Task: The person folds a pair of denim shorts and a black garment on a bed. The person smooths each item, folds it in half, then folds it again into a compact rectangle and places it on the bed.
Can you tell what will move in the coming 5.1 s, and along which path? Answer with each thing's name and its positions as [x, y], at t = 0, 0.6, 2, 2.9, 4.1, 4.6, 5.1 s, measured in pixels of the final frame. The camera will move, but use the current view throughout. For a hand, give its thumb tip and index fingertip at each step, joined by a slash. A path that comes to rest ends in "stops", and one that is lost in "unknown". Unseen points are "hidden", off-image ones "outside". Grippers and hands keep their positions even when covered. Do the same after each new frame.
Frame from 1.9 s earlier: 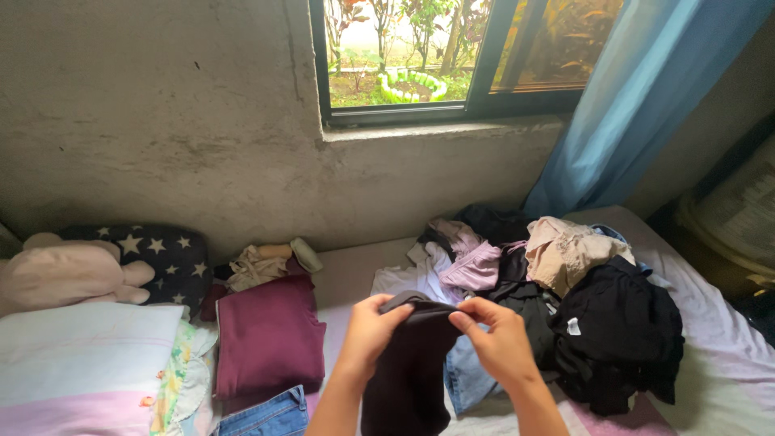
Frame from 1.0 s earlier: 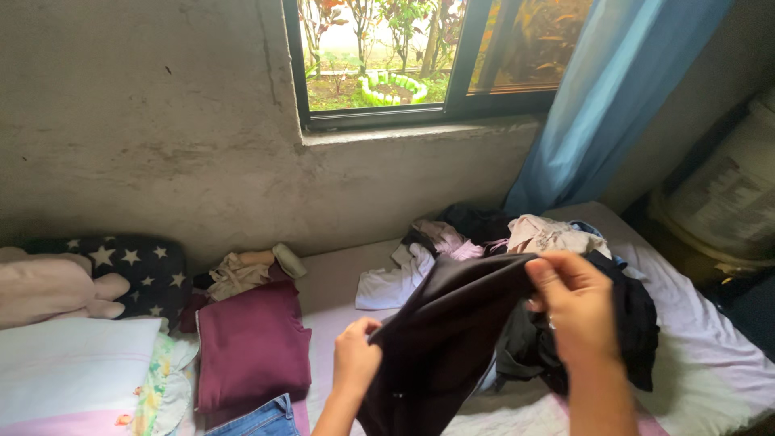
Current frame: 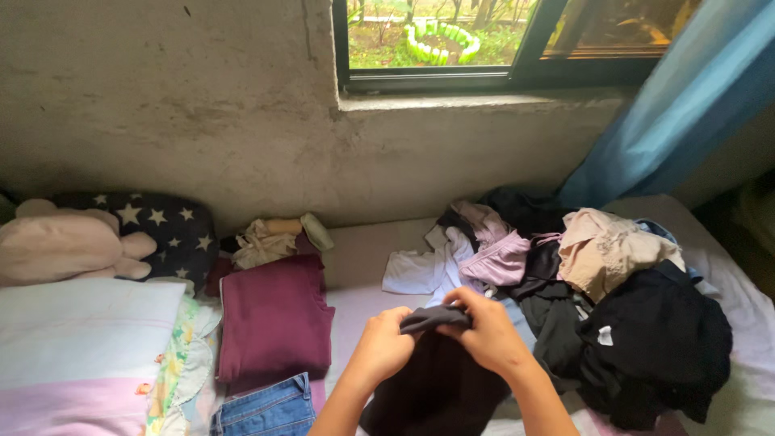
black sleeveless top: [434, 375] [417, 342] [482, 421] outside [444, 385] [422, 365] [394, 306]
left hand: [417, 329]/[415, 326] [408, 297]/[401, 290] [493, 365]/[499, 354] [444, 410]/[433, 393] [339, 315]/[353, 306] [295, 336]/[301, 328] [294, 280]/[300, 268]
right hand: [442, 327]/[449, 302] [446, 321]/[437, 311] [527, 324]/[519, 307] [443, 402]/[432, 378] [561, 355]/[551, 331] [541, 307]/[530, 296] [523, 240]/[516, 236]

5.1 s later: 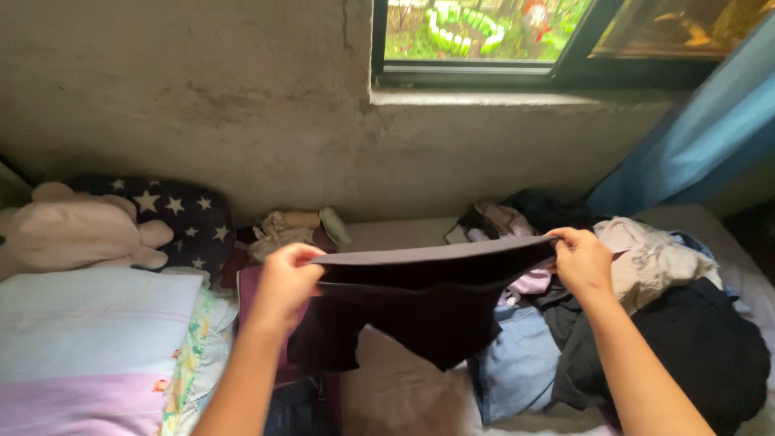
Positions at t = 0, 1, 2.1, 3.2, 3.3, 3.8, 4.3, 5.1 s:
black sleeveless top: [418, 303] [404, 303] [402, 303] [437, 353] [455, 358] [474, 403] [451, 383] [432, 377]
left hand: [318, 271]/[324, 259] [327, 318]/[325, 314] [344, 319]/[341, 310] [358, 340]/[347, 319] [342, 331]/[334, 316] [321, 302]/[326, 298] [307, 279]/[310, 265] outside
right hand: [557, 242]/[549, 236] [443, 334]/[449, 343] [428, 342]/[430, 346] [591, 291]/[588, 277] [628, 305]/[623, 289] [728, 397]/[724, 379] [616, 336]/[609, 327] [567, 418]/[562, 405]

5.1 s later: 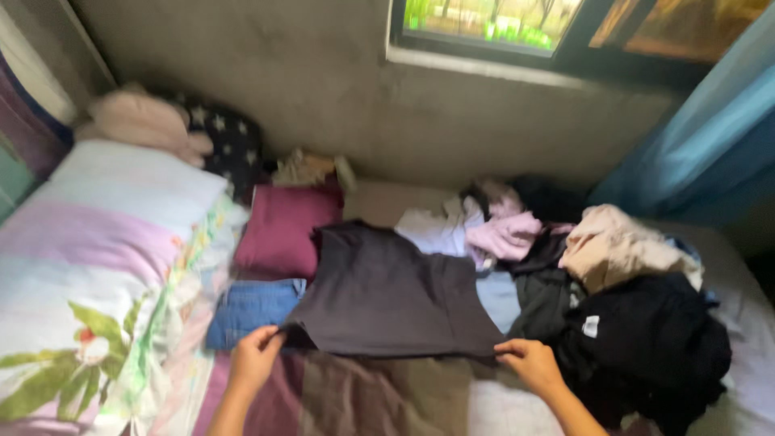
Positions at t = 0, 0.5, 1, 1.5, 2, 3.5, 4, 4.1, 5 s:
black sleeveless top: [390, 297] [391, 318] [386, 375] [390, 352] [385, 351] [384, 370] stops
left hand: [280, 339]/[279, 337] [266, 368]/[266, 360] outside/[274, 433] [296, 373]/[284, 365] [280, 392]/[274, 394] [270, 412]/[259, 417] [275, 431]/[248, 417] [286, 415]/[262, 397] [312, 383]/[302, 367]
right hand: [499, 358]/[499, 348] [499, 392]/[496, 382] outside [489, 402]/[494, 393] [483, 399]/[487, 395] [487, 435]/[495, 434] outside/[501, 424] [448, 433]/[472, 410] [364, 395]/[370, 377]

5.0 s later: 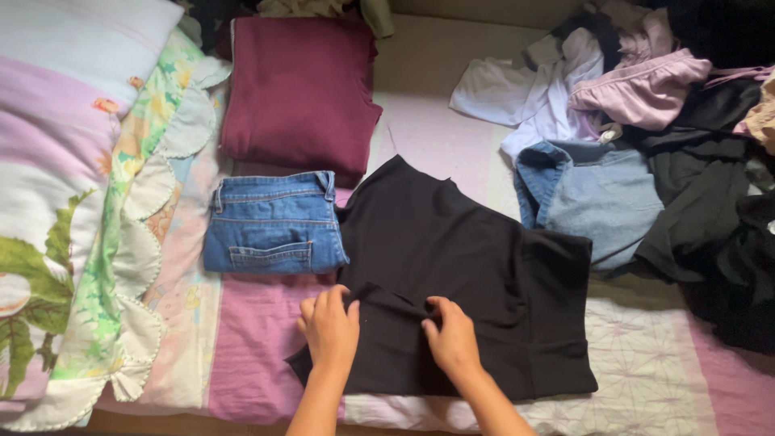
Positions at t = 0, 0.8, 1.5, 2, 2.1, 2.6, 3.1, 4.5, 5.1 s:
black sleeveless top: [454, 291] [446, 287] [450, 285] [450, 277] [444, 277] [468, 251] [464, 68] [441, 302] [457, 317]
left hand: [358, 306]/[342, 286] [359, 310]/[333, 289] [354, 309]/[351, 291] [396, 328]/[380, 282] [383, 318]/[376, 285] [323, 164]/[316, 156] outside [324, 402]/[322, 393] [316, 387]/[313, 374]
right hand: [427, 321]/[432, 298] [576, 348]/[583, 340] [577, 363]/[579, 351] [599, 305]/[604, 295] [597, 296]/[603, 287] [653, 227]/[646, 221] outside [593, 432]/[586, 412] [611, 432]/[609, 423]

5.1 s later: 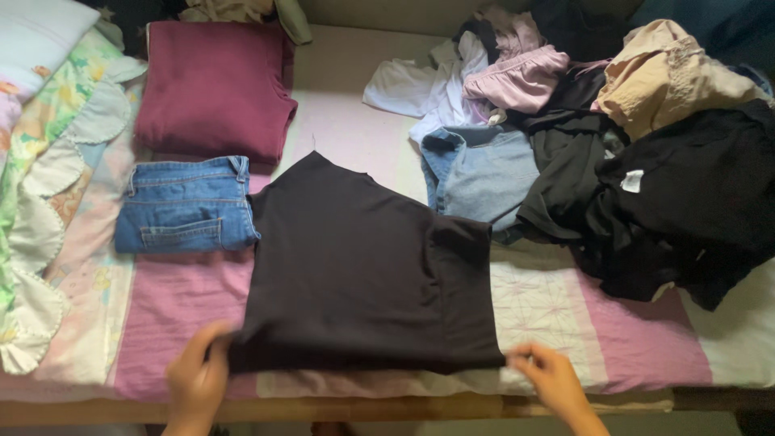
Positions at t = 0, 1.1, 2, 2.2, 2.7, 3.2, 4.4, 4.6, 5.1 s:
black sleeveless top: [369, 272] [369, 265] [356, 260] [361, 254] [366, 267] [367, 300] [365, 307] [365, 304] [369, 293]
left hand: [226, 335]/[222, 322] [223, 313]/[220, 314] [299, 276]/[294, 241] [310, 210]/[308, 184] [298, 178]/[294, 175] [252, 322]/[258, 309] [301, 276]/[276, 245] [302, 276]/[277, 245] [382, 292]/[359, 261]
right hand: [511, 362]/[510, 356] [495, 306]/[501, 310] [456, 287]/[492, 267] [459, 235]/[483, 217] [465, 231]/[471, 218] [489, 310]/[483, 295] [444, 293]/[475, 275] [454, 298]/[496, 280] [471, 284]/[476, 276]

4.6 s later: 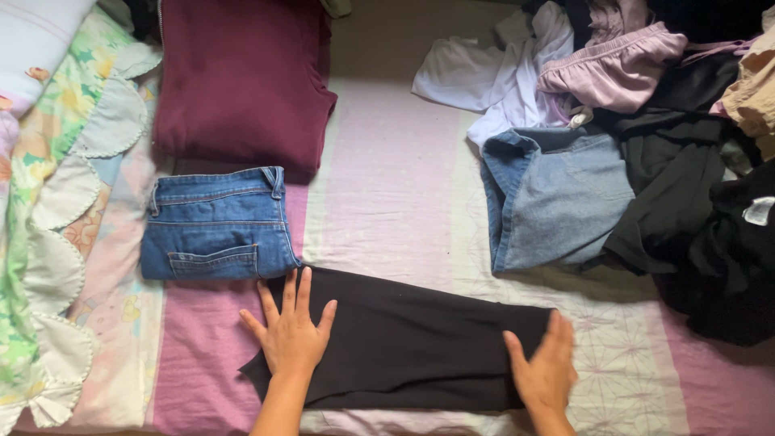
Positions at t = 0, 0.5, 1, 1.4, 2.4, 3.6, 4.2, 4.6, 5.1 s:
black sleeveless top: [406, 342] [411, 330] [480, 318] [424, 322] [450, 319] [446, 311] [423, 313] [394, 288] [394, 284]
left hand: [334, 305]/[306, 269] [427, 330]/[401, 292] [489, 308]/[456, 277] [439, 306]/[419, 295] [518, 325]/[491, 290] [455, 297]/[442, 259] [390, 284]/[375, 279] [393, 305]/[373, 265] [398, 314]/[343, 254]
right hand: [509, 337]/[560, 317] [534, 327]/[537, 312] [607, 312]/[615, 265] [479, 346]/[483, 301] [527, 329]/[518, 293] [441, 342]/[452, 293] [468, 304]/[472, 286] [404, 288]/[412, 252] [417, 291]/[453, 261]

